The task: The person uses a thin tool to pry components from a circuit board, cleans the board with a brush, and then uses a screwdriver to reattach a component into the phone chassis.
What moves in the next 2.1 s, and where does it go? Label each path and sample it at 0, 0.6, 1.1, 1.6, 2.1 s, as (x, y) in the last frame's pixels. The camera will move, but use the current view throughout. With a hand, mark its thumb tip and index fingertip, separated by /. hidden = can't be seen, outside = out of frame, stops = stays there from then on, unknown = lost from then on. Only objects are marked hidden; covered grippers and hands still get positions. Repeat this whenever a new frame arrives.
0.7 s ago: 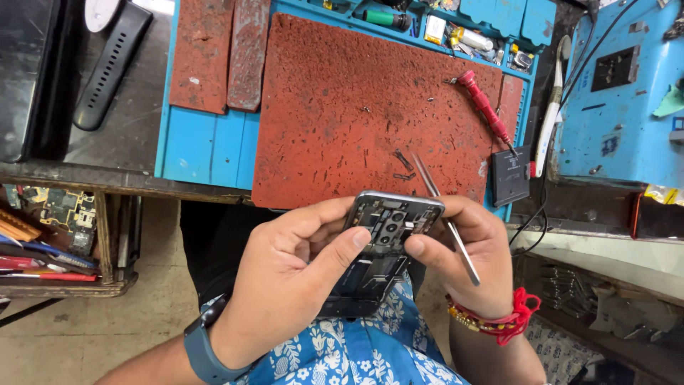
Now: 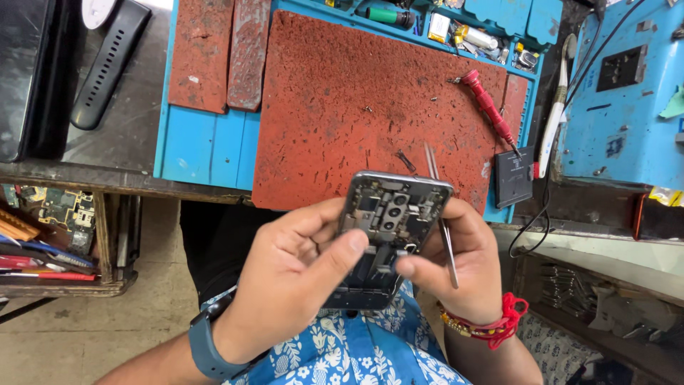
opened smartphone chassis: (383, 237) (390, 247) (398, 246) (396, 229) (408, 239)
metal tweezers: (444, 220) (463, 226) (466, 232) (444, 220) (446, 227)
left hand: (361, 245)/(380, 205) (379, 274)/(387, 236) (374, 272)/(382, 241) (374, 267)/(381, 217) (377, 276)/(387, 232)
right hand: (405, 265)/(415, 205) (415, 269)/(438, 226) (417, 280)/(441, 229) (396, 253)/(424, 215) (400, 257)/(424, 223)

